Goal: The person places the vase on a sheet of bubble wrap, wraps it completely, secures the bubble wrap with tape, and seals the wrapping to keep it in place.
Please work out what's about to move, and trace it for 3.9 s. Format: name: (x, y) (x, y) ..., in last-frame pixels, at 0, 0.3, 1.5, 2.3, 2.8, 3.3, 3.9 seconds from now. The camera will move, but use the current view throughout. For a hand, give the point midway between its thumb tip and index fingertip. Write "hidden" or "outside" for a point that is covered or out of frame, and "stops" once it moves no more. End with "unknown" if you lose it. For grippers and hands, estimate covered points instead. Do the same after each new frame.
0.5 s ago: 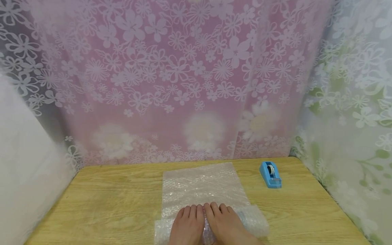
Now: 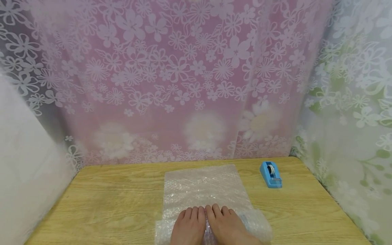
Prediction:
vase rolled in clear bubble wrap: (210, 226) (211, 228) (209, 221) (209, 218) (208, 216) stops
left hand: (205, 213) (207, 215) (211, 227) (210, 223) (211, 222) (211, 223) (212, 219)
right hand: (211, 226) (210, 228) (212, 226) (212, 222) (211, 222) (209, 217) (209, 218)

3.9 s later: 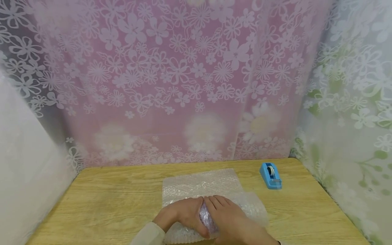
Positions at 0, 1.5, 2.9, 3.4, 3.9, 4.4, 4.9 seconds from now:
left hand: (213, 220) (213, 229) (209, 227) (209, 226) stops
right hand: (210, 219) (209, 228) (212, 228) (214, 226) (214, 223) stops

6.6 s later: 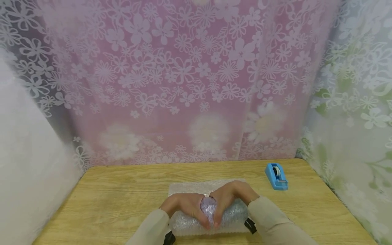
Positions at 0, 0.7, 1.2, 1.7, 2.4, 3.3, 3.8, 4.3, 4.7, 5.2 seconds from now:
left hand: (213, 220) (217, 217) (215, 212) (214, 212) (210, 215) (207, 207) (208, 210) (209, 207) stops
right hand: (214, 217) (212, 211) (214, 217) (214, 217) (213, 218) (211, 214) (211, 211) (210, 207) (209, 205) (211, 201)

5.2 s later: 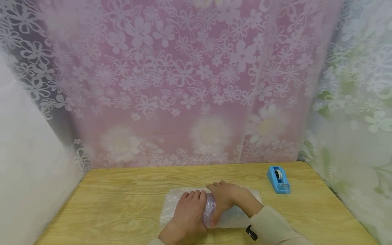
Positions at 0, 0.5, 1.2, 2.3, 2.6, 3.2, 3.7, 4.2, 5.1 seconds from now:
vase rolled in clear bubble wrap: (211, 209) (211, 209) (211, 206) (212, 202) (211, 201) (211, 198) (210, 200) (211, 207) (211, 209)
left hand: (211, 211) (210, 210) (208, 211) (211, 206) (210, 203) (211, 200) (211, 201) (212, 208) (212, 212)
right hand: (212, 204) (214, 208) (216, 206) (214, 202) (213, 201) (213, 200) (214, 203) (215, 211) (216, 214)

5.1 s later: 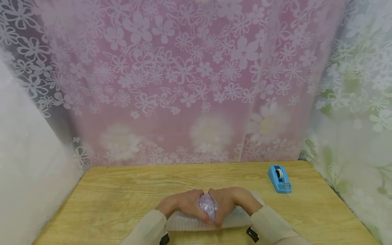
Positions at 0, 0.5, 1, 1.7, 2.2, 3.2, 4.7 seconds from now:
vase rolled in clear bubble wrap: (211, 209) (211, 210) (211, 210) (212, 210) (213, 208) (211, 205) (210, 199)
left hand: (212, 211) (211, 210) (209, 208) (210, 208) (210, 206) (209, 203) (210, 198)
right hand: (216, 213) (216, 211) (216, 211) (214, 204) (217, 208) (214, 205) (215, 202)

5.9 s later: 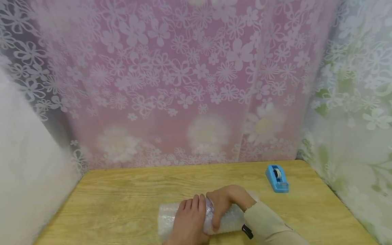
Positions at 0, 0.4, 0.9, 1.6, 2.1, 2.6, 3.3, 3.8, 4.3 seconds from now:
vase rolled in clear bubble wrap: (209, 215) (208, 213) (209, 210) (211, 209) (210, 208) (208, 207) (212, 221) (211, 219) (209, 216)
left hand: (210, 213) (208, 212) (209, 211) (210, 209) (210, 208) (209, 207) (212, 222) (211, 216) (210, 213)
right hand: (214, 216) (213, 217) (211, 205) (212, 207) (213, 205) (211, 203) (215, 221) (214, 219) (213, 218)

